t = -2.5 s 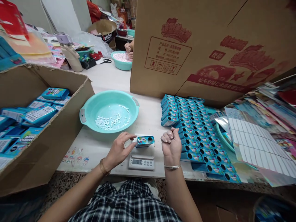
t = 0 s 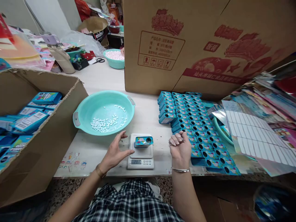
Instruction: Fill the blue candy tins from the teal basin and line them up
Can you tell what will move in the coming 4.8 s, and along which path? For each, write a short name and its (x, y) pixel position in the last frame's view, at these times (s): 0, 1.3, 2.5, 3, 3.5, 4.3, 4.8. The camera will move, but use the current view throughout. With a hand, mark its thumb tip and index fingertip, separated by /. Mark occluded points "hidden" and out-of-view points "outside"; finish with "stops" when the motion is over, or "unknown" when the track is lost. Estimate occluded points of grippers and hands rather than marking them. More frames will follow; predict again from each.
left hand: (133, 149)/(126, 131) (145, 147)/(143, 133) (132, 145)/(135, 140) (144, 142)/(145, 142) (151, 137)/(149, 139) (104, 149)/(104, 147) (115, 153)/(117, 145)
right hand: (184, 130)/(182, 134) (165, 124)/(162, 128) (177, 137)/(177, 137) (174, 137)/(173, 139) (167, 131)/(166, 130) (157, 127)/(153, 127) (133, 130)/(132, 124)

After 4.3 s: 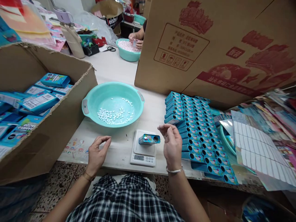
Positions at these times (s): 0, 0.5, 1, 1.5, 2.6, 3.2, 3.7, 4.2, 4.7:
handful of pale candies: hidden hidden hidden hidden hidden hidden hidden (115, 99) (169, 125)
left hand: (110, 141)/(110, 139) (121, 146)/(122, 138) (136, 142)/(139, 135) (150, 137)/(147, 138) (112, 126)/(89, 113) (112, 126)/(83, 115) (111, 126)/(83, 115) (111, 126)/(85, 114) (149, 144)/(149, 127)
right hand: (169, 127)/(165, 126) (138, 126)/(138, 120) (135, 123)/(137, 122) (159, 133)/(158, 134) (102, 123)/(106, 120) (98, 116)/(98, 117) (95, 115)/(97, 115) (114, 89)/(114, 95) (175, 111)/(171, 118)

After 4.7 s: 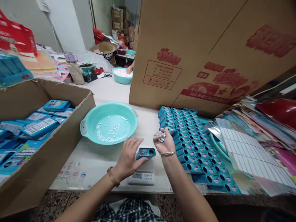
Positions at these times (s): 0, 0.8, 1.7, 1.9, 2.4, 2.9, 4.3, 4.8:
handful of pale candies: (161, 137) (164, 146) (165, 144) (162, 144) (163, 143) (165, 144) stops
left hand: (145, 158)/(143, 140) (153, 158)/(153, 148) (142, 153)/(144, 148) (144, 152)/(147, 149) (147, 152)/(147, 153) (149, 145)/(150, 146) (132, 152)/(133, 150) (132, 152)/(133, 151)
right hand: (165, 123)/(163, 130) (172, 134)/(166, 138) (174, 133)/(168, 137) (171, 133)/(164, 138) (171, 133)/(165, 138) (173, 134)/(166, 139) (173, 135)/(166, 140) (174, 136)/(168, 140)

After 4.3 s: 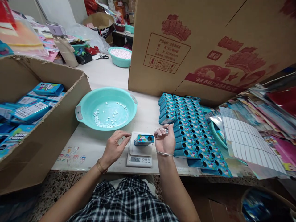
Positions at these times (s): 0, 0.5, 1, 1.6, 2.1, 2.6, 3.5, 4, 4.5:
blue candy tin: (144, 140) (144, 140) (144, 140) (164, 129) (173, 122) hidden hidden hidden hidden
blue candy tin: (31, 112) (31, 112) (31, 112) (31, 112) (31, 112) (31, 112) outside (81, 125) (85, 117)
handful of pale candies: (164, 131) (164, 133) (188, 150) (188, 156) (185, 153) hidden hidden hidden hidden
left hand: (129, 138)/(131, 136) (129, 138)/(131, 137) (140, 134)/(141, 124) (167, 122)/(162, 123) (160, 117)/(159, 123) outside outside/(0, 88) (75, 117)/(78, 116) (81, 112)/(80, 112)
right hand: (173, 122)/(166, 127) (175, 123)/(168, 128) (197, 141)/(190, 145) (195, 149)/(188, 152) (192, 146)/(185, 149) (117, 116)/(118, 119) (95, 122)/(95, 124) (110, 109)/(110, 106) (104, 118)/(106, 116)

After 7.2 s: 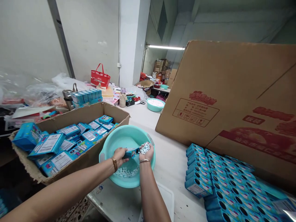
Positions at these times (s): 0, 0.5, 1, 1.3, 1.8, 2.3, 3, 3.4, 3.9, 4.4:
blue candy tin: (131, 153) (131, 148) (129, 148) (130, 147) (131, 146) (131, 146) (130, 148) (130, 148) (131, 150) (128, 149)
handful of pale candies: (145, 148) (145, 144) (142, 144) (141, 142) (141, 143) (141, 142) (140, 145) (139, 146) (138, 147) hidden
left hand: (128, 146)/(128, 149) (133, 156)/(131, 145) (129, 153)/(129, 147) (130, 153)/(129, 149) (130, 151)/(131, 145) (129, 151)/(130, 144) (129, 151)/(130, 145) (124, 152)/(131, 146) (129, 155)/(132, 147) (128, 156)/(129, 149)
right hand: (149, 143)/(148, 144) (150, 139)/(149, 140) (146, 137)/(145, 139) (145, 133)/(143, 134) (143, 133)/(142, 134) (143, 132)/(142, 133) (144, 132)/(142, 133) (144, 134)/(142, 136) (142, 133)/(139, 134) (142, 134)/(139, 136)

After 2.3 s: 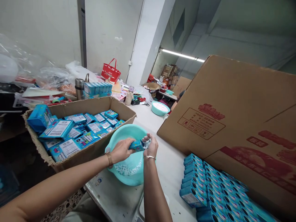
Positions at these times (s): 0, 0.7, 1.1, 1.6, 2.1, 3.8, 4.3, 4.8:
blue candy tin: (136, 146) (135, 147) (135, 147) (137, 149) (135, 148) (137, 149) (134, 149) (121, 148)
left hand: (134, 150)/(136, 143) (134, 150)/(136, 144) (130, 150)/(137, 146) (135, 154)/(138, 146) (134, 155)/(135, 148) (135, 154)/(134, 144) (132, 154)/(132, 144) (121, 154)/(119, 145)

